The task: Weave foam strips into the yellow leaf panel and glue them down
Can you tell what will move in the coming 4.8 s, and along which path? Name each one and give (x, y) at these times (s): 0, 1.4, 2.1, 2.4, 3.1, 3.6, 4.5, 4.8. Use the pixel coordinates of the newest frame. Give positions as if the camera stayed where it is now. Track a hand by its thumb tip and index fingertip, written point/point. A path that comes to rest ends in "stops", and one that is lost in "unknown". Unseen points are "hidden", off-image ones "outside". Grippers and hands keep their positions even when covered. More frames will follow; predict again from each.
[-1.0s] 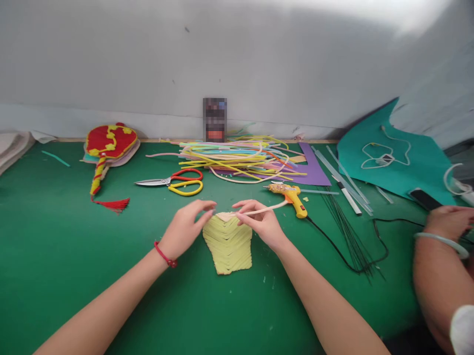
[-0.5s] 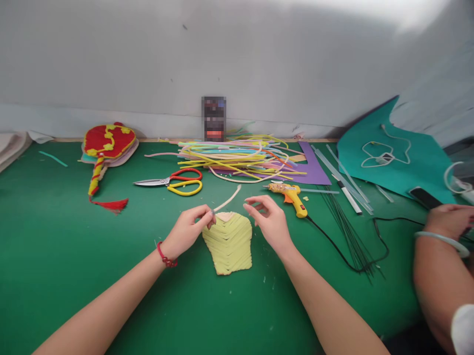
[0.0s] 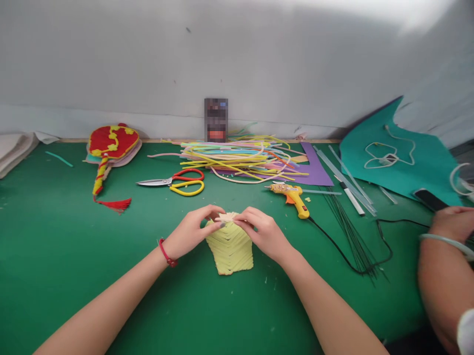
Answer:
pale cream strip: (228, 219) (236, 209) (232, 216) (227, 223) (225, 226) stops
left hand: (222, 223)/(225, 221) (217, 227)/(214, 223) (222, 219)/(222, 217) (217, 208)/(221, 214) (224, 221)/(223, 216) (224, 219)/(222, 217) (223, 221)/(222, 217) (224, 224)/(223, 217)
right hand: (238, 222)/(233, 225) (246, 212)/(243, 216) (245, 222)/(243, 225) (237, 228)/(235, 233) (233, 230)/(232, 234) (234, 229)/(231, 228) stops

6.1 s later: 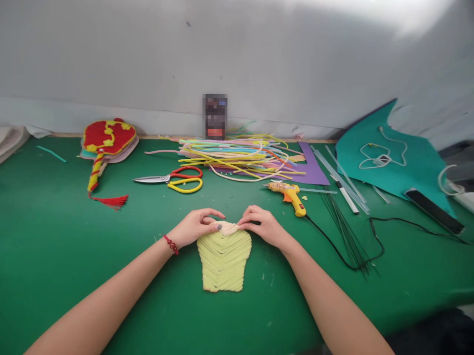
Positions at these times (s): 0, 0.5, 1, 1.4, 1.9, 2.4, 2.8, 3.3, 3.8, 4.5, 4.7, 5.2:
yellow woven leaf panel: (224, 257) (224, 260) (224, 259) (224, 259) (223, 257) (222, 260) (221, 262) (220, 258) (220, 258) (218, 256) (216, 259) (218, 250)
red and yellow scissors: (172, 179) (172, 179) (172, 179) (172, 179) (172, 179) (172, 179) (172, 179) (172, 179) (172, 179) (172, 179) (170, 179) (208, 162)
left hand: (223, 226)/(224, 220) (222, 228)/(225, 222) (221, 229)/(224, 221) (221, 230)/(224, 219) (223, 225)/(223, 221) (223, 228)/(225, 223) (224, 229)/(225, 221) (228, 231)/(230, 228) (229, 230)/(225, 232) (222, 226)/(221, 224) stops
right hand: (239, 227)/(236, 227) (237, 229)/(235, 230) (237, 229)/(235, 228) (236, 229)/(236, 229) (237, 228)/(235, 225) (237, 230)/(237, 231) (237, 231)/(236, 231) (237, 229)/(237, 231) (235, 228)/(234, 230) (192, 182)/(186, 180) (183, 181)/(180, 176) (198, 171)/(212, 178)

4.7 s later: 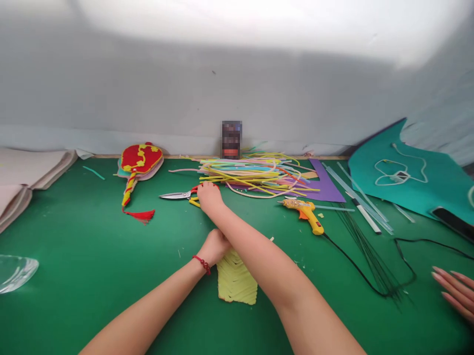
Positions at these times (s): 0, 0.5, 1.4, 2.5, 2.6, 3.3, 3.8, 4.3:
yellow woven leaf panel: (237, 275) (239, 265) (245, 259) (245, 264) (246, 264) (243, 260) (237, 247) (241, 254)
pale cream strip: (249, 243) (249, 241) (252, 234) (254, 237) (253, 238) (251, 233) (245, 222) (249, 229)
red and yellow scissors: (193, 195) (231, 181) (274, 218) (266, 224) (266, 224) (269, 219) (302, 245) (293, 246)
left hand: (240, 240)/(241, 237) (244, 237)/(241, 240) (249, 230)/(244, 233) (254, 239)/(247, 238) (254, 240)/(247, 238) (250, 238)/(244, 235) (242, 227)/(236, 226) (248, 233)/(242, 232)
right hand: (204, 197)/(200, 192) (222, 189)/(233, 196) (260, 230)/(266, 227) (256, 236)/(264, 230) (255, 235)/(264, 230) (261, 229)/(269, 227) (299, 258)/(312, 259) (288, 258)/(305, 255)

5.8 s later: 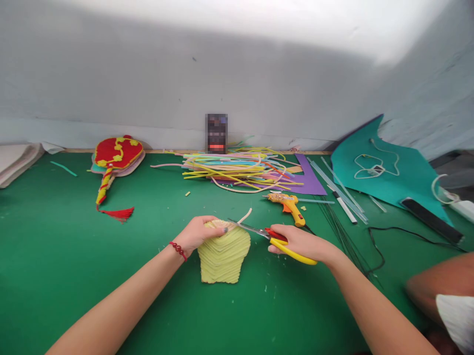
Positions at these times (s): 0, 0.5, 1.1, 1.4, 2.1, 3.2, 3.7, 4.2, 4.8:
yellow woven leaf panel: (223, 253) (223, 256) (223, 257) (223, 257) (225, 264) (222, 257) (222, 257) (222, 258) (222, 261)
pale cream strip: (230, 229) (230, 230) (230, 231) (230, 230) (228, 238) (220, 235) stops
short cream strip offcut: hidden hidden hidden (243, 219) hidden (234, 215) (239, 209) stops
red and yellow scissors: (270, 238) (270, 239) (269, 238) (268, 238) (229, 203) (198, 192) stops
left hand: (229, 231)/(224, 229) (231, 232)/(226, 231) (230, 232)/(225, 231) (230, 233)/(224, 231) (230, 239)/(229, 236) (209, 226)/(210, 220) (210, 232)/(212, 226) (210, 229)/(210, 230) (212, 228)/(213, 230)
right hand: (266, 249)/(279, 245) (265, 250)/(278, 246) (265, 252)/(281, 248) (265, 253)/(281, 249) (231, 210)/(236, 205) (238, 223)/(242, 222) (245, 217)/(243, 218) (232, 234)/(233, 232) (233, 232)/(234, 234)

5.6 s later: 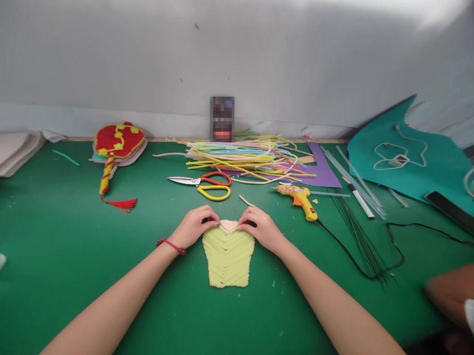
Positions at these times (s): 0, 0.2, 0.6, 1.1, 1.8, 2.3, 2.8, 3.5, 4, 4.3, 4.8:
yellow woven leaf panel: (228, 254) (228, 254) (228, 255) (228, 254) (229, 255) (229, 256) (235, 244) stops
pale cream strip: (228, 232) (228, 232) (228, 233) (228, 232) (228, 233) (227, 233) (226, 224) (223, 217) (228, 208) stops
yellow hot glue gun: (300, 196) (300, 196) (300, 196) (300, 196) (300, 196) (298, 193) (287, 189) (253, 206) (269, 201) (264, 207) (262, 209)
left hand: (218, 222)/(219, 225) (218, 221)/(219, 225) (218, 220)/(219, 225) (221, 226)/(221, 228) (221, 226)/(221, 229) (222, 233)/(223, 215) (221, 227)/(226, 214) (220, 219)/(220, 222) (210, 211)/(214, 207) (221, 229)/(221, 220) (221, 227)/(222, 215)
right hand: (237, 226)/(239, 227) (236, 226)/(238, 227) (235, 227)/(237, 227) (235, 226)/(237, 227) (258, 209)/(257, 210) (301, 195)/(303, 199) (275, 203)/(287, 199) (248, 223)/(255, 214) (264, 217)/(268, 208) (267, 222)/(267, 211) (267, 224)/(265, 215)

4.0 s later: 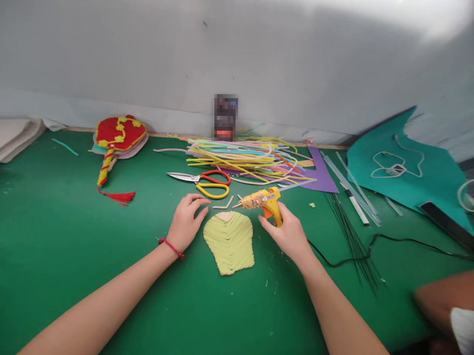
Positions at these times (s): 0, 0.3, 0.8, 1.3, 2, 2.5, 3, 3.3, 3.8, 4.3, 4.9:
yellow hot glue gun: (267, 201) (261, 208) (259, 209) (260, 208) (265, 206) (268, 205) (251, 206) (247, 206) (247, 206) (250, 208) (256, 210)
left hand: (208, 209)/(212, 205) (218, 227)/(218, 218) (217, 225)/(220, 213) (218, 226)/(220, 215) (218, 225)/(220, 216) (218, 225)/(217, 212) (218, 225)/(212, 219) stops
right hand: (261, 217)/(266, 208) (264, 223)/(264, 212) (264, 224)/(262, 216) (266, 224)/(265, 214) (270, 221)/(269, 210) (273, 218)/(273, 210) (255, 222)/(257, 208) (253, 222)/(253, 208) (254, 221)/(253, 207) (258, 223)/(256, 210) (265, 226)/(264, 213)

